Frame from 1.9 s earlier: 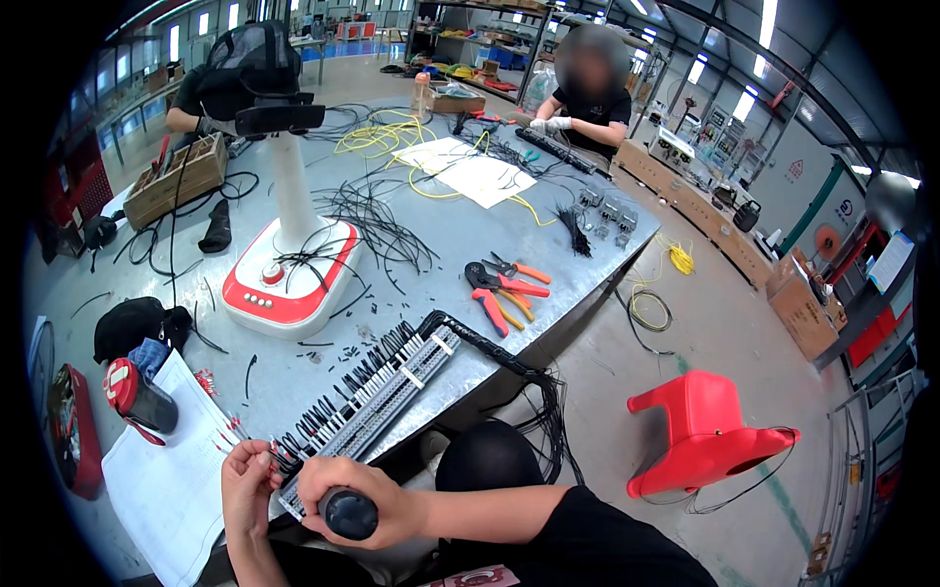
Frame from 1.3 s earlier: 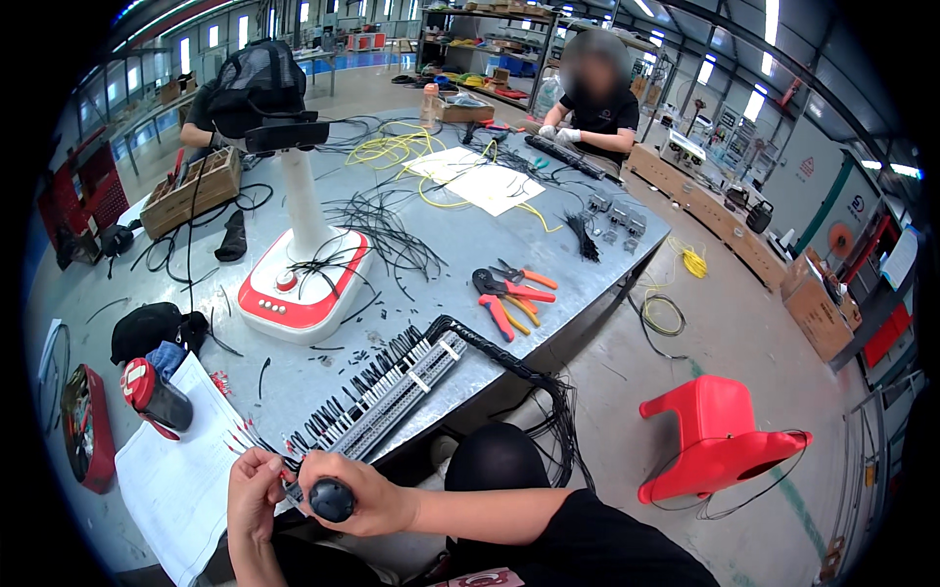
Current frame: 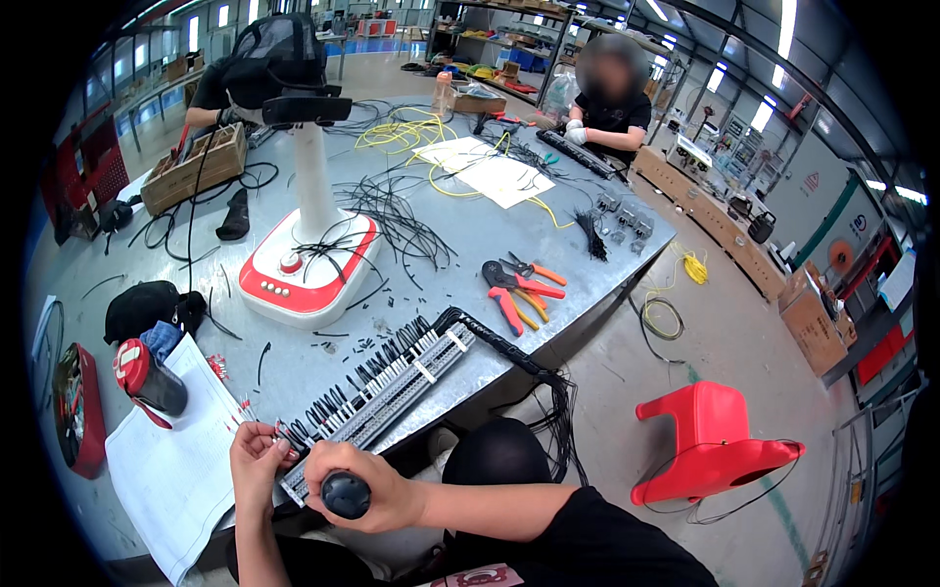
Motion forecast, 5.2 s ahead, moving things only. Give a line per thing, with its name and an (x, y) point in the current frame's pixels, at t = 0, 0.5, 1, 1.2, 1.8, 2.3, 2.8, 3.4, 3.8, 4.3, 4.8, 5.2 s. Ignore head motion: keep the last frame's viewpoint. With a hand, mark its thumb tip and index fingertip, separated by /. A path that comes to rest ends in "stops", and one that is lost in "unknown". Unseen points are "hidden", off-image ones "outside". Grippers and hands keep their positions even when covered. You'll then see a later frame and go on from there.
black electric screwdriver: (344, 493) (357, 466) (328, 464) (328, 464) (345, 449) (357, 448) (330, 456) (331, 450) (337, 425) (335, 428) (325, 431) (337, 426)
left hand: (283, 441)/(273, 433) (290, 432)/(290, 432) (297, 438)/(295, 438) (293, 437)/(292, 435) (272, 424)/(276, 422) (273, 409)/(293, 416) (295, 429)/(294, 419) (295, 433)/(302, 423) (284, 444)/(289, 416) (283, 452)/(281, 441) (289, 425)/(294, 426) (283, 428)/(283, 422)
right hand: (314, 503)/(314, 475) (337, 485)/(350, 439) (322, 480)/(342, 425) (320, 478)/(342, 421) (343, 468)/(351, 410) (350, 467)/(369, 400) (336, 467)/(330, 417) (318, 457)/(334, 402) (312, 436)/(319, 419) (307, 438)/(315, 424) (309, 452)/(307, 433) (319, 445)/(323, 432)

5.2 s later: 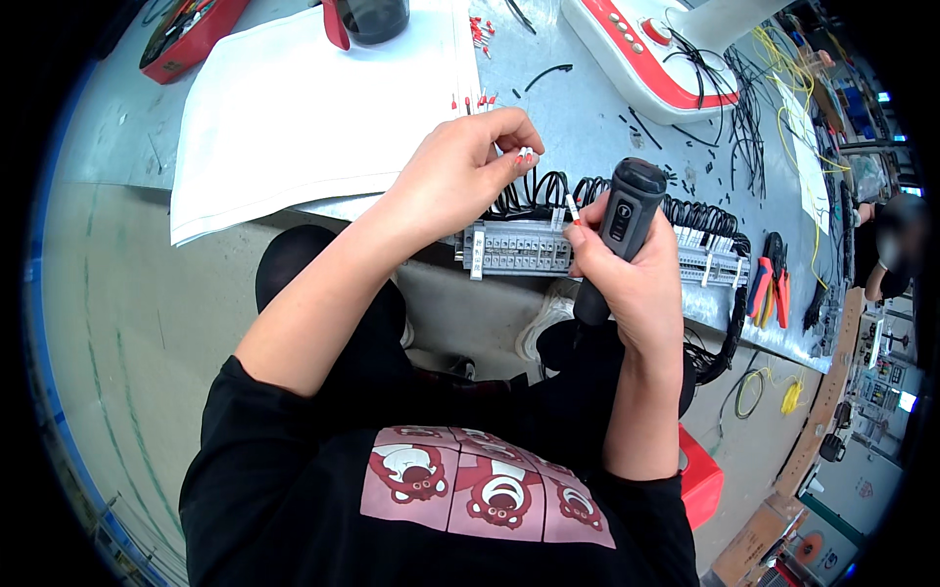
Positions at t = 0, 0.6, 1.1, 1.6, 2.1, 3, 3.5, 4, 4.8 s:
black electric screwdriver: (620, 238) (623, 238) (620, 238) (577, 195) (577, 200) (612, 230) (601, 224) (590, 199) (575, 202)
black wires with red ferrules: (545, 181) (547, 176) (548, 182) (518, 202) (527, 211) (558, 213) (559, 213) (526, 203) (515, 204)
left hand: (529, 164)/(532, 157) (523, 166)/(524, 161) (527, 171)/(541, 169) (506, 197)/(539, 184) (509, 196)/(534, 187) (561, 194)/(568, 198) (555, 201)/(558, 195) (530, 202)/(547, 204) (516, 210)/(544, 201)
right hand: (573, 232)/(590, 222) (576, 228)/(590, 214) (568, 228)/(584, 204) (542, 224)/(564, 190) (542, 232)/(554, 209) (550, 248)/(575, 210) (559, 242)/(573, 214) (546, 230)/(559, 207) (529, 253)/(554, 213)

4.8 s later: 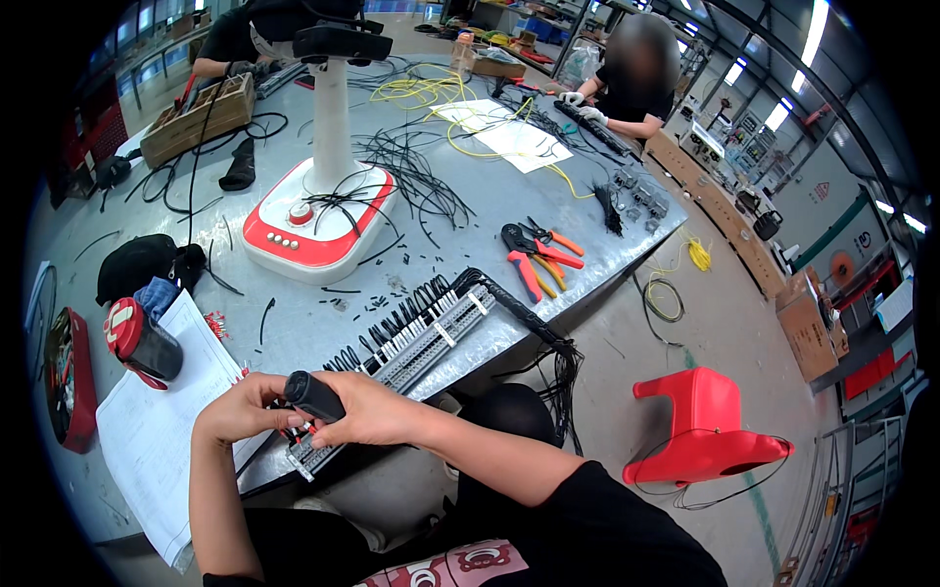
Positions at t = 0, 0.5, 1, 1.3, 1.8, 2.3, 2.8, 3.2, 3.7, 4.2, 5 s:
black electric screwdriver: (316, 398) (313, 399) (320, 400) (333, 392) (355, 397) (352, 399) (354, 389) (328, 439) (310, 455) (310, 447) (306, 445)
black wires with red ferrules: (295, 426) (299, 423) (303, 419) (307, 412) (316, 414) (316, 417) (305, 411) stops
right hand: (318, 446)/(313, 413) (317, 442)/(311, 415) (321, 438)/(310, 404) (326, 435)/(318, 387) (335, 427)/(337, 407) (334, 427)/(335, 407) (331, 415)/(338, 387) (328, 461)/(348, 400) (307, 487)/(313, 429) (303, 468)/(311, 408) (290, 453)/(304, 395)

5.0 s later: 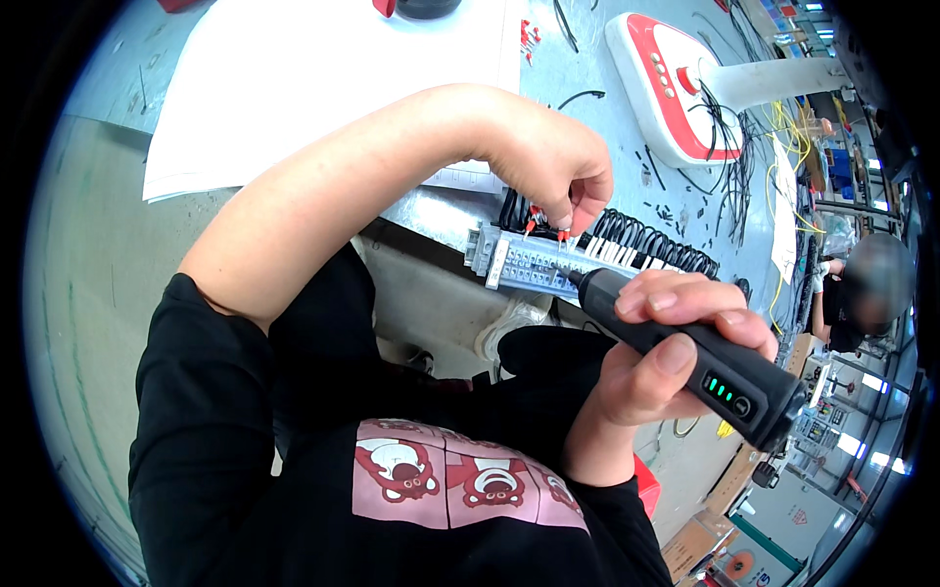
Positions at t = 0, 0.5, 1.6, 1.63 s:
black electric screwdriver: (687, 355) (682, 363) (623, 335) (622, 333)
left hand: (560, 225)/(570, 229) (560, 228)/(569, 230) (544, 203)/(540, 209) (542, 205)/(537, 211)
right hand: (670, 344)/(741, 319) (656, 356)/(732, 332) (640, 431)/(715, 398) (642, 429)/(716, 397)

